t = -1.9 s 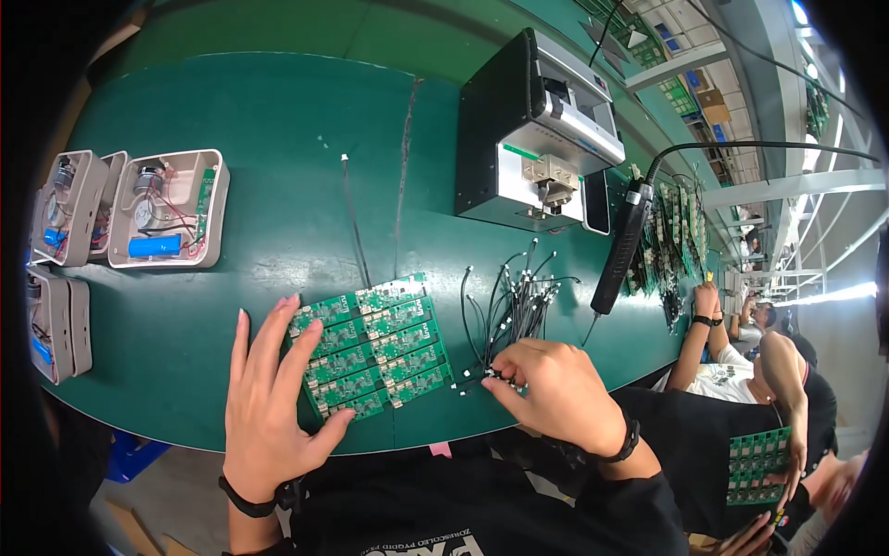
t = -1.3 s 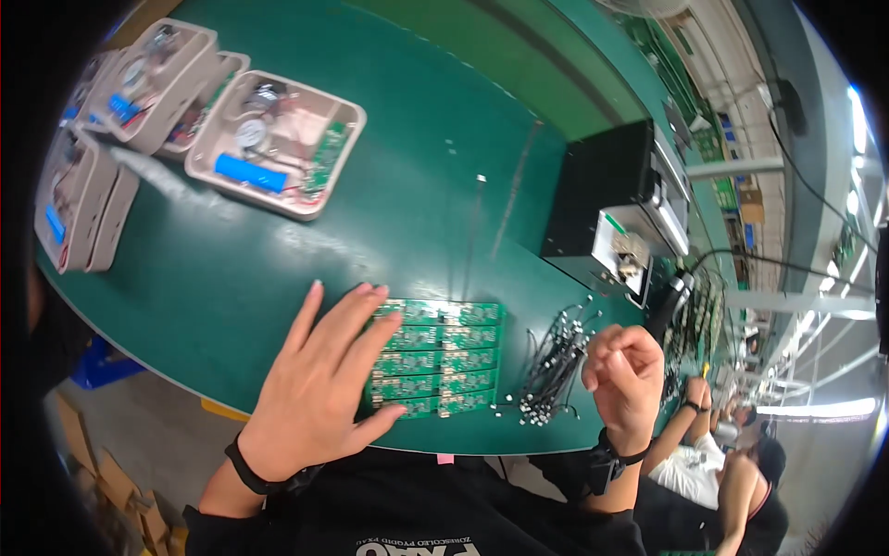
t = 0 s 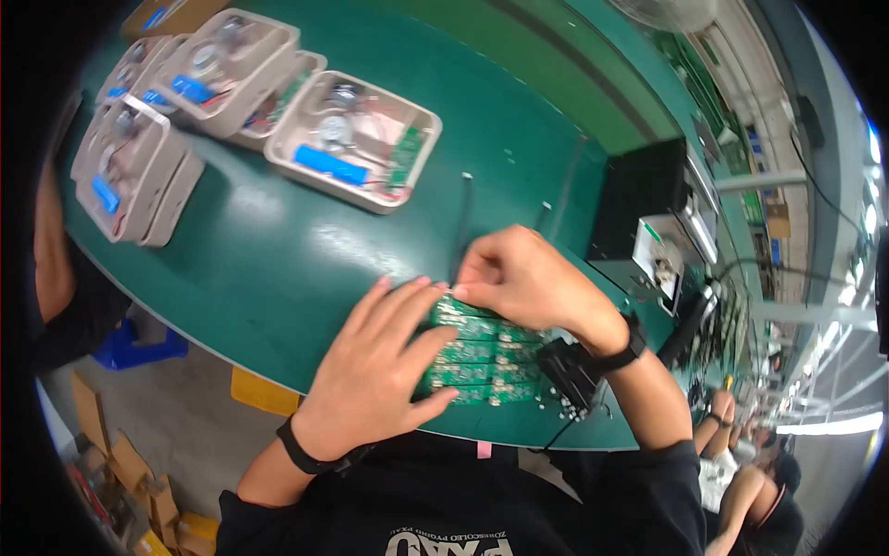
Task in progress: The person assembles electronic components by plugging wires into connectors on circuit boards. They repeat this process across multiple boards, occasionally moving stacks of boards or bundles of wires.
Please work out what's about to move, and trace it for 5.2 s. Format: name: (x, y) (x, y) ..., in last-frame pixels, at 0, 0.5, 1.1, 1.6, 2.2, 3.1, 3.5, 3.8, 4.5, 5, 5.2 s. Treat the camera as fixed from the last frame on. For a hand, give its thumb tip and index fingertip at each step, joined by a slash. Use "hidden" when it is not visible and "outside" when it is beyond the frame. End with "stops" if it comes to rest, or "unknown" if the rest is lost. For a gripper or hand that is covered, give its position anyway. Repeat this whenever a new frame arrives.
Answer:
green circuit board panel: (483, 354) (464, 346) (458, 343) (480, 346) (480, 346) (484, 347) (484, 350) (488, 347) (480, 350) (486, 345) (486, 345)
black wire with white plugs: hidden hidden (613, 417) (625, 434) (626, 419) (580, 369) (571, 331) (561, 312) (524, 264) stops
left hand: (449, 395)/(449, 339) (407, 384)/(406, 330) (402, 379)/(401, 319) (444, 399)/(452, 342) (504, 439)/(516, 426) (469, 387)/(474, 356) (453, 385)/(459, 340) (456, 383)/(458, 342) (438, 380)/(447, 337) (451, 389)/(464, 355) (506, 432)/(517, 401)
right hand: (458, 295)/(470, 285) (617, 381)/(619, 369) (603, 429)/(608, 429) (615, 440)/(623, 435) (613, 426)/(622, 399) (506, 376)/(512, 367) (521, 338)/(521, 332) (527, 333)/(527, 326) (532, 333)/(544, 324) (587, 344)/(596, 350) (585, 340)/(594, 348)

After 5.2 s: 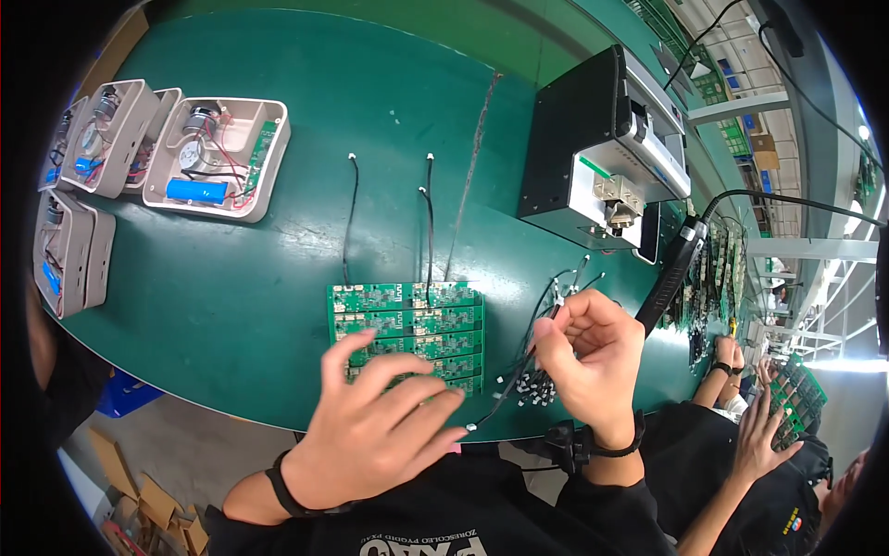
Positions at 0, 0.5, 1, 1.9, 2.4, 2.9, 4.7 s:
black wire with white plugs: (520, 373) (493, 374) (461, 417) (414, 257) (417, 270) stops
black wire with white plugs: hidden hidden hidden hidden (601, 300) (648, 339) (467, 349)
left hand: (449, 435)/(451, 402) (441, 429)/(443, 413) (423, 431)/(424, 419) (377, 402)/(368, 383) (354, 397)/(349, 375) (356, 381)/(350, 351) (367, 390)/(358, 360)
right hand: (528, 322)/(542, 330) (503, 334)/(524, 328) (437, 439)/(438, 423) (435, 336)/(455, 323) (611, 306)/(611, 291) (665, 319)/(665, 309) (447, 369)/(462, 359)

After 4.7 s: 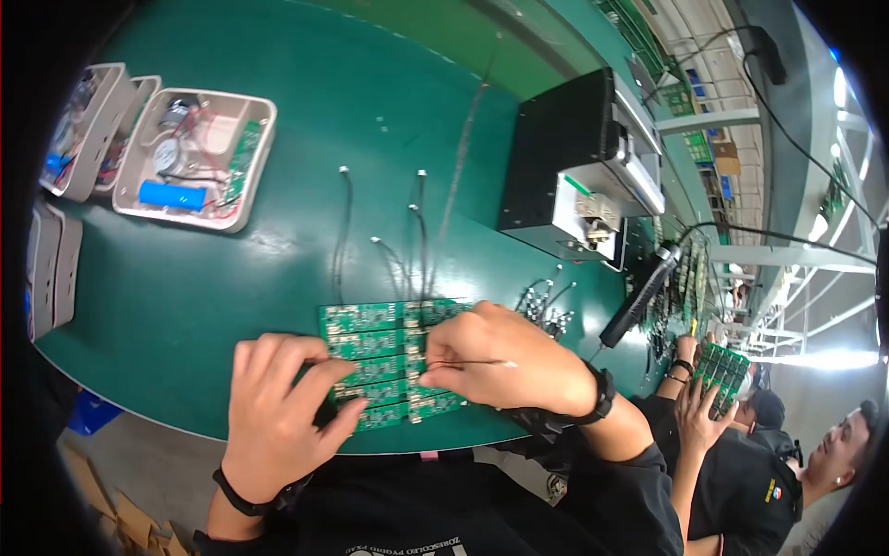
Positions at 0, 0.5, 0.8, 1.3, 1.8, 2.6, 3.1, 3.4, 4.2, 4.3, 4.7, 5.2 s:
black wire with white plugs: (469, 363) (460, 322) stops
black wire with white plugs: hidden hidden hidden (546, 351) (554, 351) (591, 372) (556, 482) (511, 447) (460, 428) (467, 423) (427, 332) (438, 341)
left hand: (358, 401)/(351, 372) (339, 400)/(333, 370) (332, 400)/(327, 368) (332, 399)/(327, 364) (333, 399)/(328, 365) (361, 417)/(354, 391) (448, 469)/(446, 455) (417, 449)/(418, 436) (371, 427)/(358, 397) (373, 428)/(361, 397) (357, 426)/(345, 396) (346, 423)/(334, 394)
right hand: (437, 378)/(450, 368) (534, 350)/(543, 351) (525, 363)/(534, 366) (522, 371)/(527, 378) (535, 369)/(536, 380) (577, 379)/(573, 383) (470, 466)/(474, 462) (435, 449)/(438, 438) (444, 410)/(442, 403) (446, 408)/(445, 401) (424, 398)/(443, 384) (525, 402)/(538, 393)

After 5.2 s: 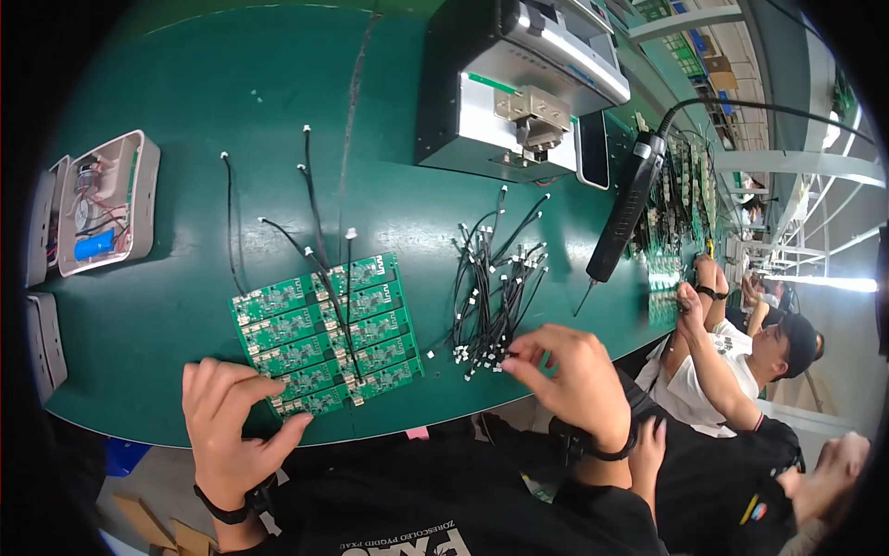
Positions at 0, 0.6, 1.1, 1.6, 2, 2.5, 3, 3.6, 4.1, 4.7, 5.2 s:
green circuit board panel: (328, 338) (328, 335) (331, 333) (338, 337) (331, 340) (352, 328) (359, 305) (338, 320) (316, 318) (322, 321) (343, 306)
black wire with white plugs: (525, 309) (522, 306) (567, 302) (457, 413) (277, 313) hidden hidden (241, 246) stops
black wire with white plugs: hidden hidden hidden hidden hidden hidden hidden hidden (515, 305) (582, 280) (483, 306)
left hand: (300, 416)/(273, 390) (293, 416)/(264, 391) (297, 414)/(269, 388) (323, 413)/(298, 384) (333, 414)/(306, 388) (346, 405)/(312, 380) (360, 382)/(331, 350) (296, 401)/(276, 377) (268, 390)/(259, 370) (271, 395)/(256, 371) (345, 399)/(356, 385)
right hand: (501, 362)/(517, 350) (503, 352)/(510, 358) (550, 339)/(547, 331) (466, 393)/(474, 376) (309, 320)/(298, 316) (323, 288)/(321, 284) (322, 263)/(323, 248) (508, 349)/(519, 341) (498, 334)/(498, 332) (530, 328)/(514, 320) (375, 411)/(378, 390)

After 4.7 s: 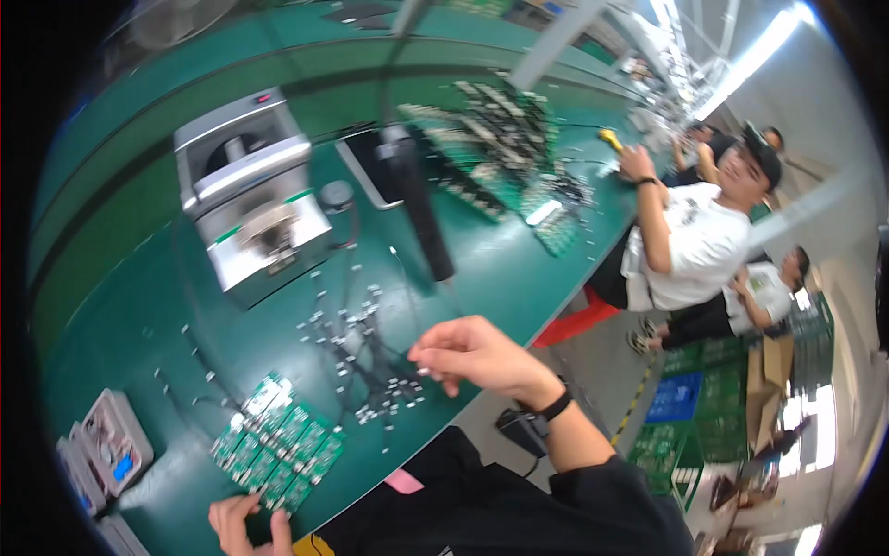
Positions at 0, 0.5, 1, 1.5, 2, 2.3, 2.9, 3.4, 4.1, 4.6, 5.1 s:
green circuit board panel: (278, 445) (257, 432) (280, 453) (279, 447) (292, 447) (268, 451) (287, 445) (278, 449) (274, 451) (284, 438) (286, 437)
black wire with white plugs: (410, 299) (328, 381) (254, 460) (249, 473) (210, 428) (195, 442) stops
black wire with white plugs: hidden hidden hidden hidden hidden hidden (404, 348) (432, 323) (359, 501) (325, 476) (327, 476)
black wire with white plugs: hidden hidden hidden hidden hidden hidden hidden (427, 306) (370, 555) (392, 537) (387, 534)
left hand: (281, 513)/(257, 500) (303, 491)/(298, 478) (292, 508)/(271, 504) (295, 504)/(272, 500) (300, 502)/(278, 497) (283, 517)/(261, 513) (285, 513)/(262, 510) (282, 520)/(267, 518) (325, 531)/(310, 528) (343, 522)/(330, 519) (340, 520)/(332, 518)
right hand: (414, 359)/(403, 360) (310, 489)/(306, 475) (278, 475)/(271, 470) (267, 472)/(261, 469) (266, 457)/(265, 450) (278, 471)/(281, 463) (430, 378)/(436, 369) (438, 357)/(434, 354) (334, 527)/(321, 522) (303, 477)/(284, 478) (306, 471)/(286, 476)

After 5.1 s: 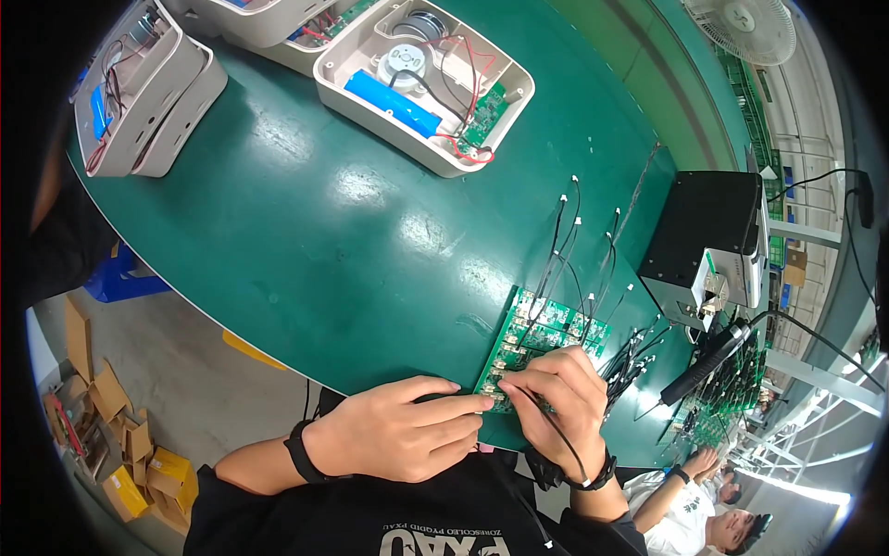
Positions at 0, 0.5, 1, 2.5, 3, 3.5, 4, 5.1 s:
black wire with white plugs: (551, 424) (550, 408) (554, 425) (559, 417) (578, 435) (542, 435) (582, 427) (548, 427)
black wire with white plugs: (522, 498) (528, 492) (531, 494) (534, 497) (478, 384) (414, 337) (434, 333) (496, 508)
left hand: (468, 440)/(465, 431) (468, 437)/(467, 428) (466, 440)/(464, 431) (467, 440)/(465, 433) (477, 418)/(475, 408) (471, 406)/(467, 402) (463, 391)/(457, 391) (464, 431)/(467, 423)
right hand: (507, 385)/(509, 377) (507, 378)/(516, 371) (509, 390)/(514, 379) (517, 390)/(520, 380) (505, 422)/(501, 411) (483, 419)/(485, 395) (552, 428)/(555, 410) (508, 378)/(512, 374)

